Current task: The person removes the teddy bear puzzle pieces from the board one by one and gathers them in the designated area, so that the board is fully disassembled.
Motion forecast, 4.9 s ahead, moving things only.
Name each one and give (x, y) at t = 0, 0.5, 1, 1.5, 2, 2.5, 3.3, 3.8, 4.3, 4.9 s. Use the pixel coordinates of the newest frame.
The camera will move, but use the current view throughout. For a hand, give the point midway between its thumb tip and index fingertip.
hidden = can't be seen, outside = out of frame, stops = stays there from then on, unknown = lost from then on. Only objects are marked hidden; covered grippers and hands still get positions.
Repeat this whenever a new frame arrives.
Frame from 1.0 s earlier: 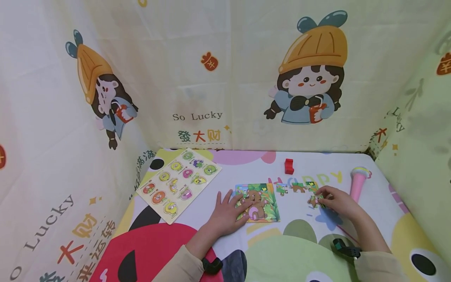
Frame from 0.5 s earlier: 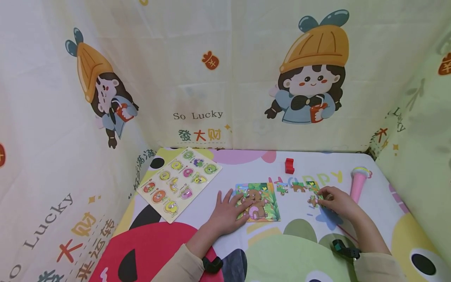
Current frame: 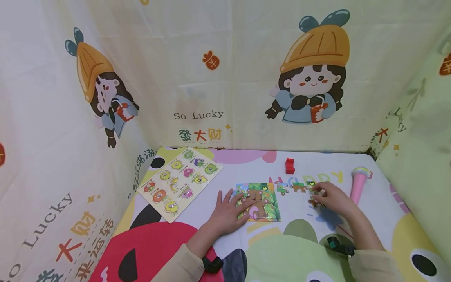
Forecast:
brown bear face puzzle piece: (256, 200) (256, 200) (256, 200) (255, 200) (255, 199) (256, 198) (267, 196) (290, 197) (303, 202) (303, 203)
right hand: (313, 196) (279, 195) (258, 201) (255, 200) (255, 197) (257, 196) (269, 191) (294, 192) (307, 200) (308, 203)

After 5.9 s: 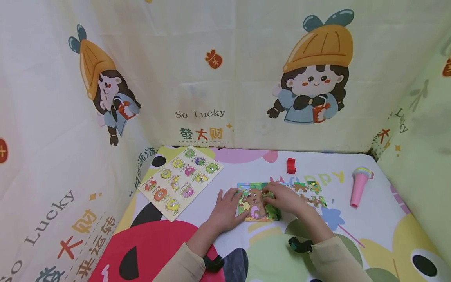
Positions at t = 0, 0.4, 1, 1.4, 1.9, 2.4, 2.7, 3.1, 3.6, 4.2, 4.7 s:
green, yellow and brown edge puzzle piece: (244, 201) (244, 201) (244, 201) (244, 201) (244, 201) (246, 200) (247, 199) (265, 198) (287, 200) stops
right hand: (264, 200) (249, 203) (249, 202) (248, 201) (249, 200) (250, 198) (252, 196) (270, 195) (291, 198) (292, 201) (286, 201)

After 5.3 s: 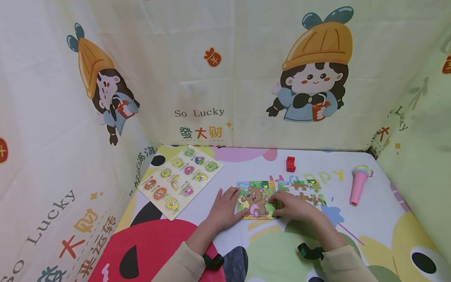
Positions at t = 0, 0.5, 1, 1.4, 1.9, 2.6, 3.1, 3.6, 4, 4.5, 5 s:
green leafy corner puzzle piece: (271, 211) (270, 210) (270, 210) (271, 209) (271, 209) (287, 207) (308, 210) (327, 218) stops
right hand: (271, 211) (270, 211) (270, 211) (270, 210) (271, 206) (287, 204) (310, 205) (330, 213) (331, 214) (329, 215) (314, 209)

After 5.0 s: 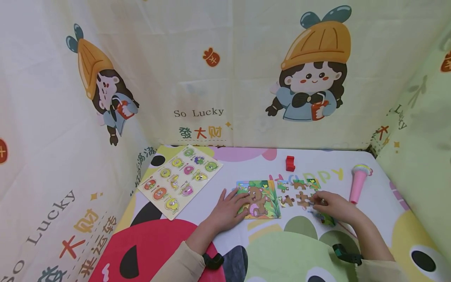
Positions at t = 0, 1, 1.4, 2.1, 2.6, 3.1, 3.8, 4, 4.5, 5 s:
pink and brown puzzle piece: (257, 210) (257, 210) (256, 210) (256, 210) (257, 209) (258, 208) (277, 205) (287, 206) (304, 215) (304, 215)
right hand: (313, 208) (261, 208) (258, 211) (257, 212) (258, 208) (260, 205) (280, 201) (289, 203) (307, 213) (309, 214)

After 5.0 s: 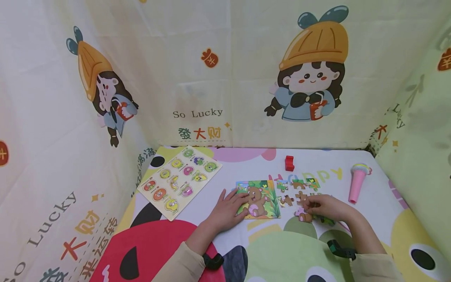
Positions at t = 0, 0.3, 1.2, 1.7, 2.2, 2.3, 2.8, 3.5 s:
right hand: (308, 214) (307, 214) (291, 206) (262, 206) (245, 207) stops

